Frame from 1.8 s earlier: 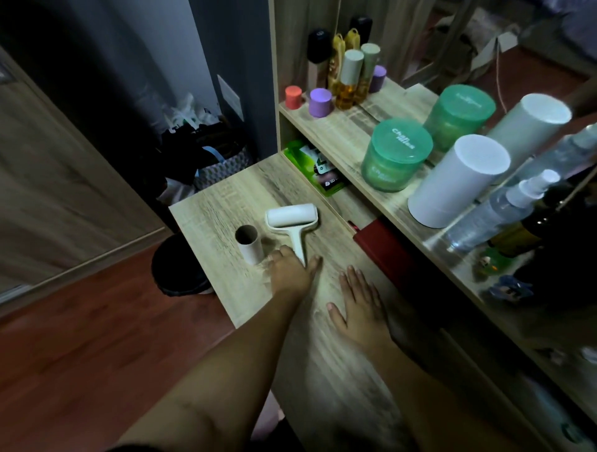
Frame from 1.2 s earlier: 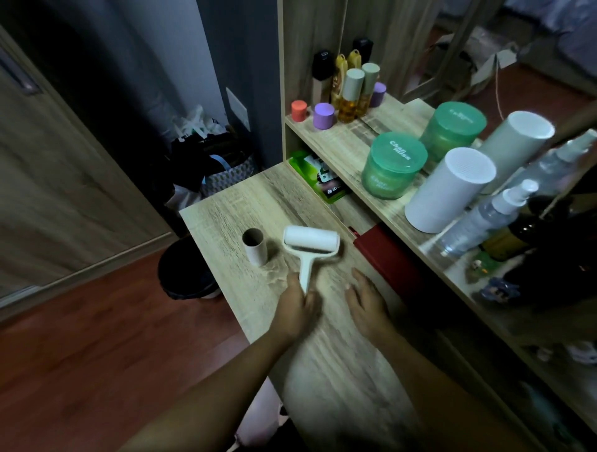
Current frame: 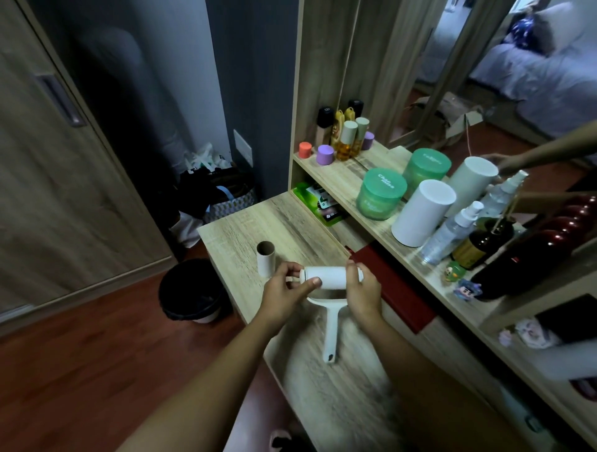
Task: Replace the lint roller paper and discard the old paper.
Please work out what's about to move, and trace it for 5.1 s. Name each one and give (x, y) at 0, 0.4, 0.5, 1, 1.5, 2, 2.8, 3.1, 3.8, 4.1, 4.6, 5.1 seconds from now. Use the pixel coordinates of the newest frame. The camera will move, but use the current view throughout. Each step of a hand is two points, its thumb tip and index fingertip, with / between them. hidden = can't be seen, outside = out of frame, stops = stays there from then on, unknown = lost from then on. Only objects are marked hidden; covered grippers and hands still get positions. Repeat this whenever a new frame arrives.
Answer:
white lint roller handle: (332, 312) (320, 308) (323, 312) (324, 320) (326, 330) (325, 345) (342, 338) (349, 342) (350, 352) stops
white lint paper roll: (327, 277) (316, 272) (319, 274) (324, 280) (326, 290) (323, 303) (325, 304) (322, 308) (308, 308) (310, 308) (305, 305) (290, 303)
left hand: (318, 280)/(305, 272) (306, 272)/(295, 260) (308, 273)/(300, 251) (313, 274)/(311, 259) (315, 280)/(310, 267) (312, 294)/(304, 280) (306, 305)/(305, 301) (302, 309)/(299, 305) (288, 308)/(286, 306) (290, 308)/(291, 305) (285, 306)/(288, 302) (270, 306)/(270, 302)
right hand: (348, 263)/(341, 269) (340, 261)/(334, 265) (342, 263)/(336, 266) (347, 270)/(337, 275) (346, 279)/(338, 283) (341, 294)/(334, 300) (349, 294)/(337, 290) (348, 298)/(336, 298) (357, 311)/(352, 309) (343, 291)/(339, 281) (323, 294)/(322, 286) (326, 286)/(323, 280)

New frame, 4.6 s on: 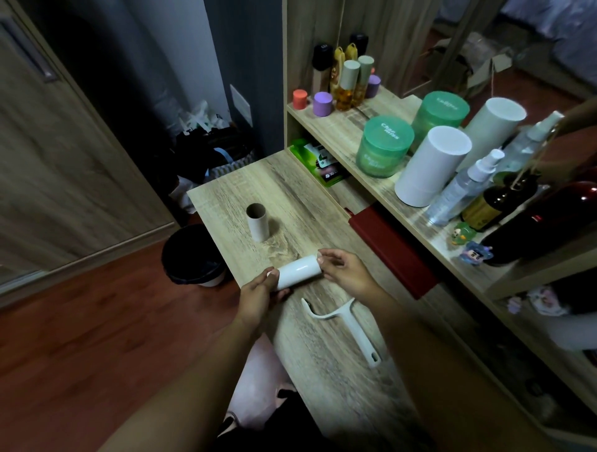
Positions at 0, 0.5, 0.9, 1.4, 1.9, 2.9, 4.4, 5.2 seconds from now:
white lint paper roll: (298, 271) (283, 271) (285, 272) (311, 257) (314, 251) (308, 194) (210, 263) (209, 267)
round white roller end cap: (319, 264) (322, 254) (323, 253) hidden hidden (318, 251) stops
round white roller end cap: hidden hidden hidden hidden (279, 253) (285, 273) stops
left hand: (278, 272)/(281, 268) (262, 271)/(262, 268) (263, 270)/(258, 265) (299, 261)/(288, 247) (289, 254)/(280, 241) (248, 230)/(245, 224) (166, 258)/(160, 258) (147, 244)/(141, 242)
right hand: (317, 259)/(317, 251) (322, 250)/(320, 244) (330, 240)/(324, 236) (319, 271)/(313, 241) (319, 264)/(317, 237) (295, 205)/(306, 195) (190, 256)/(201, 258) (164, 241)/(180, 235)

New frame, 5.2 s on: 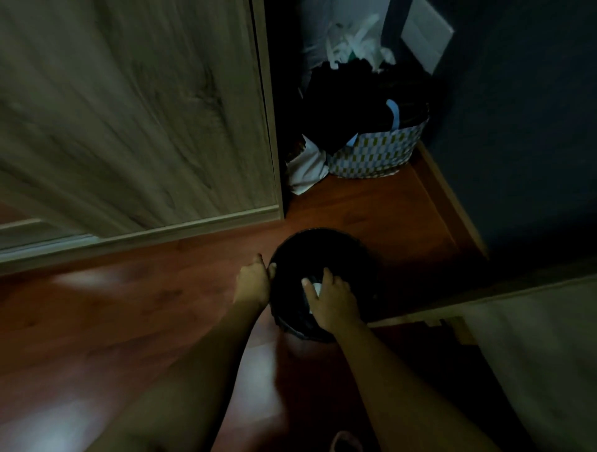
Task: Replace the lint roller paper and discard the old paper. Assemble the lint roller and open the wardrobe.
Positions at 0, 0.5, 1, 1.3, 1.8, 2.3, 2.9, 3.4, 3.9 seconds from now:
left hand: (266, 266)/(253, 254) (311, 451)/(273, 354) unknown

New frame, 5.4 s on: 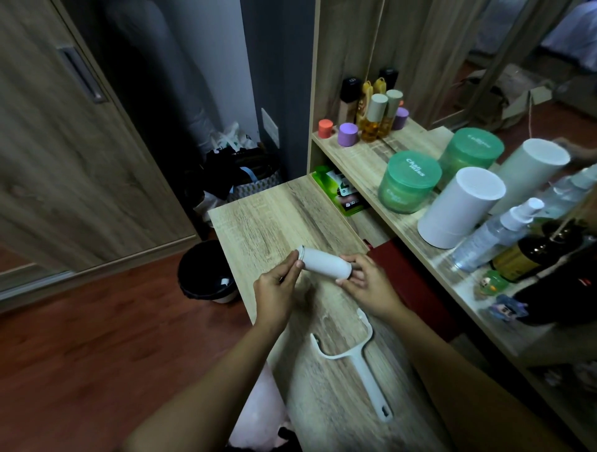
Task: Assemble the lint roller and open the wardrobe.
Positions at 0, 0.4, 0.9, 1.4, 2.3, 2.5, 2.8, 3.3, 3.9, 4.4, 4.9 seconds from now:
white lint roller handle: (357, 356) (357, 356) (357, 356) (357, 356) (350, 343) (353, 329) (348, 317) (346, 312) (339, 311) (335, 313) (334, 311)
white lint paper roll: (326, 264) (323, 267) (322, 270) (303, 265) (312, 282) (307, 293) (312, 298) (312, 294) (309, 282) stops
round white roller end cap: (351, 270) (349, 271) (347, 276) (327, 271) (330, 293) (316, 316) (315, 329) (315, 324) hidden hidden hidden
round white roller end cap: (301, 255) (297, 264) (296, 264) (279, 257) hidden hidden hidden hidden hidden hidden hidden
left hand: (300, 264)/(297, 252) (298, 277)/(297, 261) (299, 272)/(298, 263) (290, 253)/(281, 255) (299, 271)/(297, 271) (298, 280)/(295, 276) (307, 285)/(305, 274) (312, 285)/(307, 269) (323, 298)/(306, 261) (328, 302)/(312, 264) (325, 301)/(312, 264)
right hand: (337, 284)/(339, 264) (338, 286)/(336, 265) (335, 290)/(336, 267) (318, 289)/(329, 264) (362, 309)/(363, 322) (352, 291)/(350, 301) (342, 280)/(343, 294) (342, 276)/(341, 294) (345, 272)/(339, 284) (345, 274)/(338, 283) (344, 274)/(336, 287)

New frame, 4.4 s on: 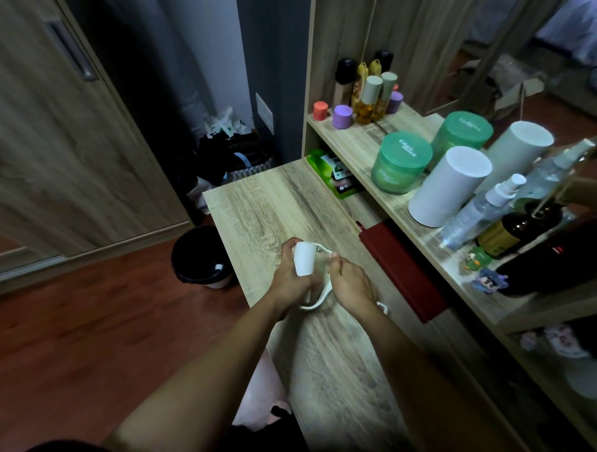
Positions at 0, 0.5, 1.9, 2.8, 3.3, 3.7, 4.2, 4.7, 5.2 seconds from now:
white lint roller handle: (327, 288) (326, 287) (318, 284) (318, 286) (308, 287) (324, 272) (315, 275) (283, 250) (124, 165)
white lint paper roll: (304, 261) (303, 261) (304, 254) (310, 254) (311, 251) (324, 236) (316, 240) (276, 220) (125, 141)
left hand: (321, 278)/(306, 241) (318, 277)/(306, 242) (312, 271)/(303, 248) (314, 271)/(310, 245) (308, 269)/(317, 231) (306, 269)/(313, 245) (294, 258)/(291, 237) (233, 212)/(233, 198) (48, 154)/(47, 143)
right hand: (338, 251)/(331, 261) (337, 252)/(329, 266) (323, 269)/(318, 266) (324, 276)/(328, 258) (312, 278)/(303, 295) (329, 267)/(316, 281) (321, 269)/(312, 291) (275, 253)/(276, 260) (114, 164)/(136, 179)

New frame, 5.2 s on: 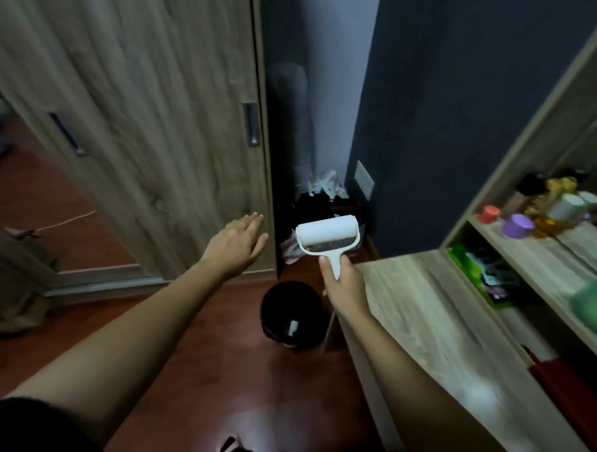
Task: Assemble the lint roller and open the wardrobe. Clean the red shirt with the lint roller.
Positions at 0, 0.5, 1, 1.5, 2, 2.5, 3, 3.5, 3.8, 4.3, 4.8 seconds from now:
white lint roller handle: (334, 258) (271, 171) (288, 129) (282, 124) (235, 119) (176, 122) (160, 120) (178, 97) (182, 80) (134, 47) (77, 7)
white lint paper roll: (327, 230) (266, 150) (284, 112) (278, 106) (230, 102) (170, 103) (154, 101) (173, 77) (175, 60) (119, 26) outside
wooden sliding wardrobe door: (173, 144) (173, 144) (173, 144) (178, 114) (101, 107) (3, 100) outside outside stops
red polo shirt on a hanger: hidden hidden hidden hidden hidden (138, 54) (138, 54) (138, 54) (138, 52) (100, 53) (75, 38)
left hand: (262, 231)/(252, 217) (225, 172)/(222, 160) (249, 142)/(251, 140) (234, 149)/(232, 146) (170, 143)/(163, 149) (88, 147)/(76, 151) (72, 151)/(73, 147) (125, 55)/(115, 52) (111, 46)/(105, 46) outside outside
right hand: (317, 252)/(323, 265) (262, 167)/(270, 181) (282, 126)/(286, 137) (275, 120)/(279, 132) (226, 118)/(231, 128) (168, 119)/(175, 131) (152, 118)/(158, 131) (171, 96)/(175, 109) (175, 78)/(179, 91) (123, 45)/(133, 58) (65, 4)/(76, 13)

